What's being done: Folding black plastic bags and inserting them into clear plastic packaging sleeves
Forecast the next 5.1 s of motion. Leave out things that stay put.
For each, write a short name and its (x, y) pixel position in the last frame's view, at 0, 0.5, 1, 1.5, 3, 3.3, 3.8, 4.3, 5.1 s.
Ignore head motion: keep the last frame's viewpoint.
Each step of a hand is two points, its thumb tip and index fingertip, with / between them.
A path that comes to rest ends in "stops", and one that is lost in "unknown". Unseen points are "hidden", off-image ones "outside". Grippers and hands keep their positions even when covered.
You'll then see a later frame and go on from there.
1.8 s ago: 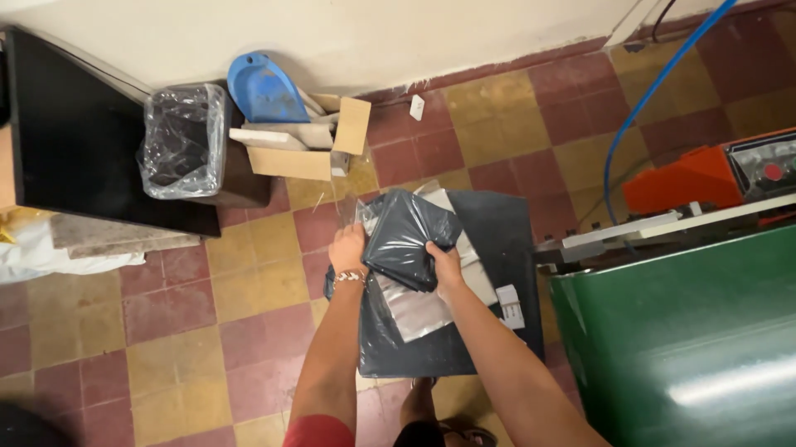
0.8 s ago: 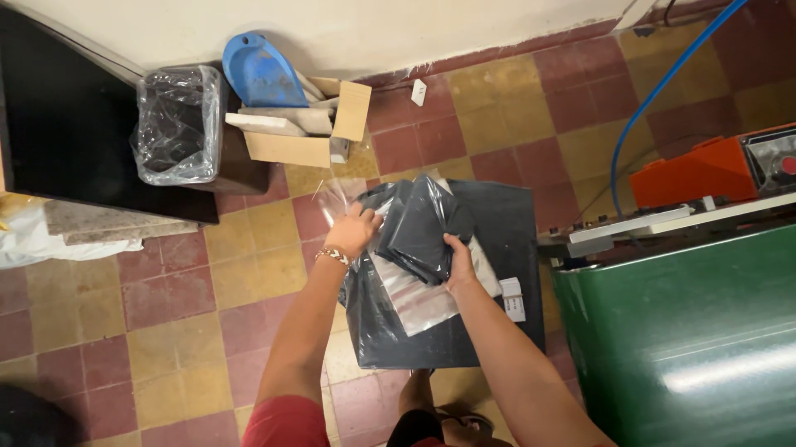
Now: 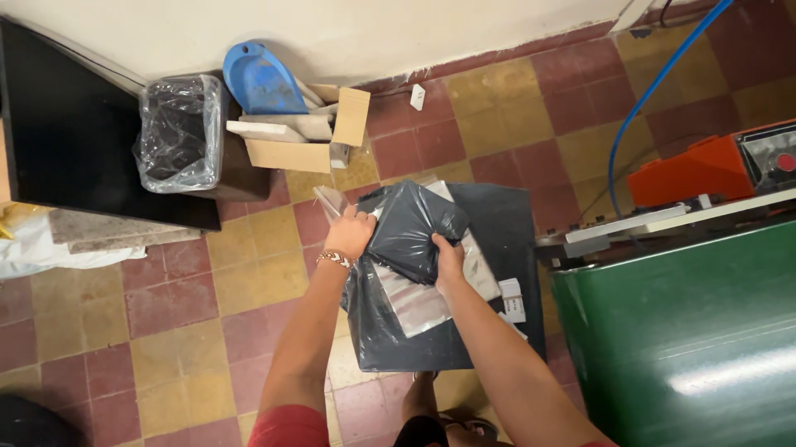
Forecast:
folded black plastic bag bundle: (415, 231) (415, 230) (414, 229) (412, 230) outside outside outside outside outside
clear plastic sleeve: (341, 212) (342, 219) (353, 211) (348, 216) outside outside outside outside outside
left hand: (366, 222)/(368, 222) (364, 225)/(368, 226) (364, 229)/(372, 221) (359, 231)/(366, 225) outside outside outside outside outside
right hand: (428, 231)/(439, 231) (425, 230)/(437, 229) (426, 230)/(437, 229) (424, 232)/(436, 231) outside outside outside outside outside

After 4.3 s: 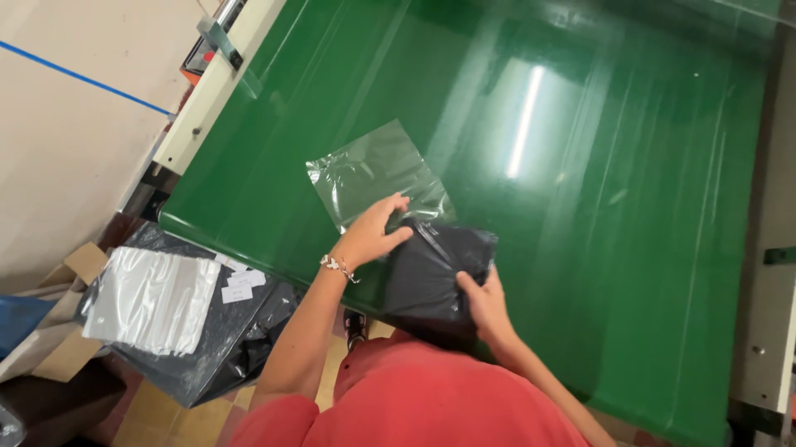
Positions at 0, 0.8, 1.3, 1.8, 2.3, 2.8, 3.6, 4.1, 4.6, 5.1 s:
folded black plastic bag bundle: (440, 276) (407, 270) (401, 247) (360, 194) (348, 189) (348, 189) (348, 189) (346, 180) (351, 188) (381, 221)
clear plastic sleeve: (379, 181) (381, 196) (362, 187) (350, 204) (333, 199) (333, 199) (347, 192) (345, 180) (348, 191) (385, 232)
small white paper label: hidden hidden hidden hidden (233, 289) (195, 287) (389, 263) (356, 195) (353, 175) (363, 215)
left hand: (411, 233)/(404, 212) (441, 226)/(443, 228) (381, 236)/(379, 233) (370, 258)/(372, 259) (234, 296)/(215, 281) (196, 296)/(199, 299) (377, 243)/(368, 244) (370, 252)/(357, 252) (390, 215)/(393, 217) (437, 231)/(427, 228)
right hand: (459, 273)/(469, 259) (422, 258)/(432, 249) (422, 233)/(424, 221) (388, 212)/(384, 212) (409, 255)/(408, 249) (282, 297)/(277, 286) (390, 266)/(389, 259) (356, 207)/(369, 206) (360, 243)/(354, 244) (364, 270)/(435, 252)

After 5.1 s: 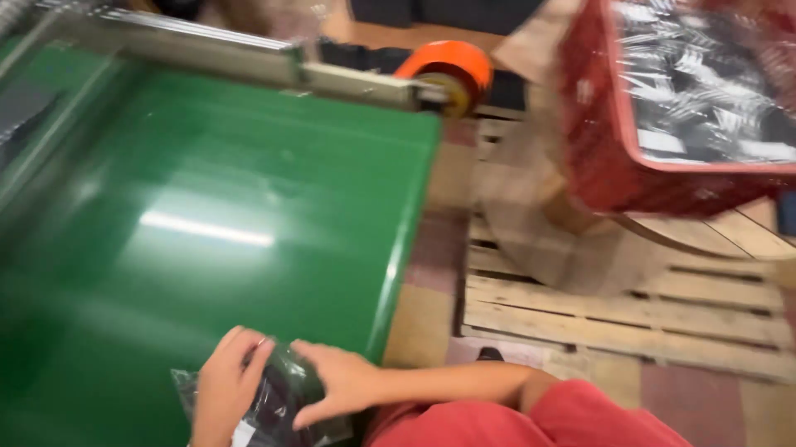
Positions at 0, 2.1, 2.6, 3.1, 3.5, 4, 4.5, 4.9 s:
left hand: (268, 344)/(266, 354) (456, 423)/(452, 420) outside outside outside outside outside outside

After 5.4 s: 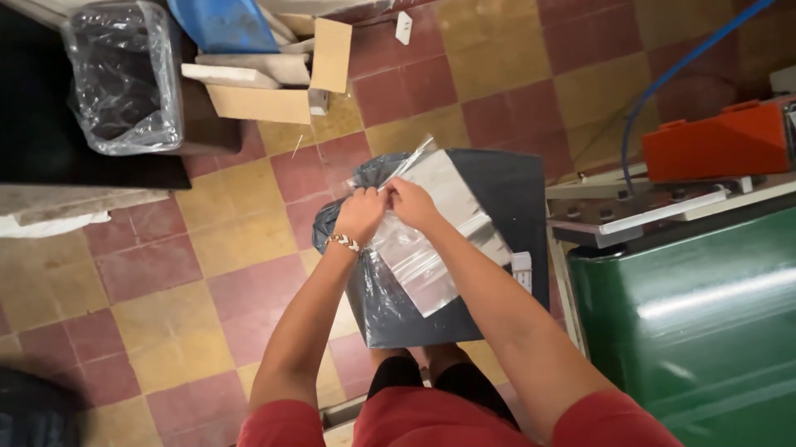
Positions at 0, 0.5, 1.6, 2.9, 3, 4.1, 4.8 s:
stack of clear plastic sleeves: (433, 230) (439, 222) (436, 229) (443, 228) (442, 227) (447, 219) (447, 219)
left hand: (380, 202)/(380, 199) (376, 209)/(376, 206) (393, 250)/(388, 249) (399, 251)/(375, 220) (399, 251)/(375, 220) (562, 359)/(557, 328) outside
right hand: (393, 192)/(386, 192) (385, 202)/(384, 194) (379, 211)/(381, 208) (386, 212)/(384, 207) (385, 212)/(383, 206) outside outside

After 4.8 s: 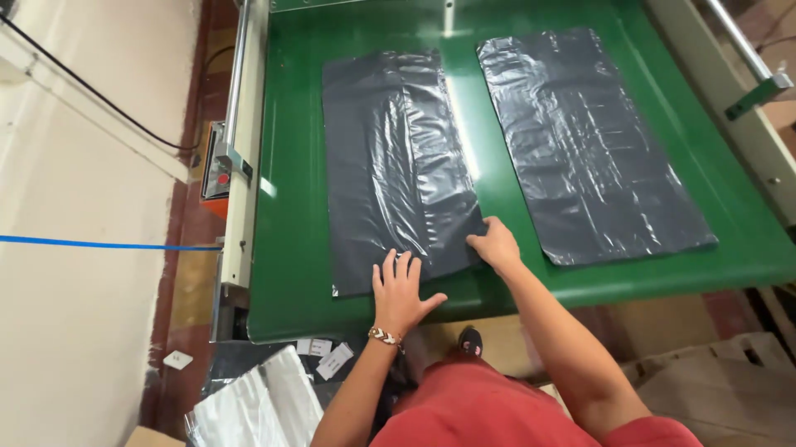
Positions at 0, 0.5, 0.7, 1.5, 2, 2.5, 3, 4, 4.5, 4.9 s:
black plastic bag: (398, 168) (452, 180) (470, 159) (435, 159) (434, 164) (430, 178) (421, 188) (444, 227) (425, 230) (425, 230)
black plastic bag: (585, 147) (585, 147) (585, 147) (585, 147) (585, 147) (585, 147) (585, 147) (585, 147) (555, 153) (556, 166)
left hand: (447, 296)/(416, 262) (384, 304)/(393, 285) (401, 256)/(406, 247) (372, 122)/(358, 101) (343, 133)/(386, 142) (379, 172)/(364, 161) (416, 217)/(391, 179) (410, 213)/(403, 218) (600, 262)/(576, 223) (626, 153)/(602, 121)
right hand: (465, 239)/(479, 227) (541, 253)/(521, 261) (589, 234)/(542, 225) (456, 107)/(461, 80) (473, 136)/(472, 124) (472, 187)/(471, 171) (438, 173)/(448, 141) (507, 230)/(494, 230) (655, 222)/(688, 228) (670, 222)/(700, 206)

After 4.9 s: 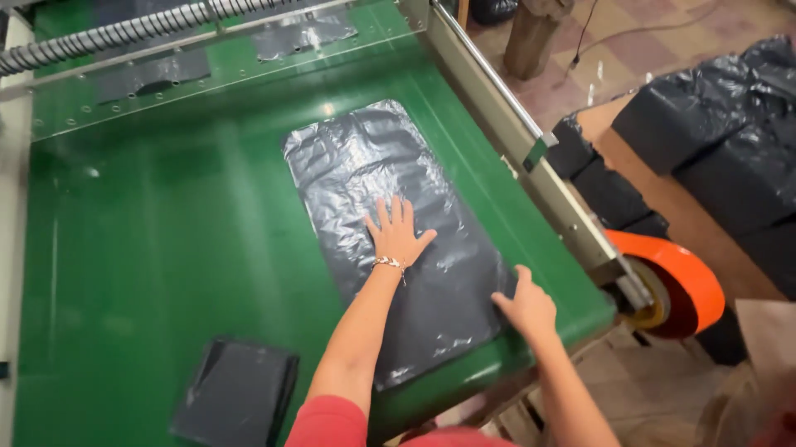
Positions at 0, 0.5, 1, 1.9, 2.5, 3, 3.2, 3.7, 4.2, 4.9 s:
black plastic bag: (396, 242) (403, 229) (413, 280) (420, 302) (423, 257) (430, 265) (424, 269) (432, 277) (431, 277) (425, 306)
left hand: (436, 237)/(409, 206) (466, 359)/(445, 301) (379, 384)/(374, 378) (328, 266)/(314, 260) (350, 238)/(334, 191) (366, 243)/(363, 242) (389, 295)/(388, 300) (380, 260)/(364, 257) (427, 273)/(419, 252) (431, 356)/(425, 360)
right hand: (494, 297)/(519, 272) (501, 268)/(499, 244) (543, 316)/(519, 297) (421, 225)/(423, 206) (427, 198)/(419, 191) (471, 202)/(467, 197) (492, 267)/(484, 262) (469, 222)/(466, 211) (410, 250)/(399, 233) (433, 361)/(411, 349)

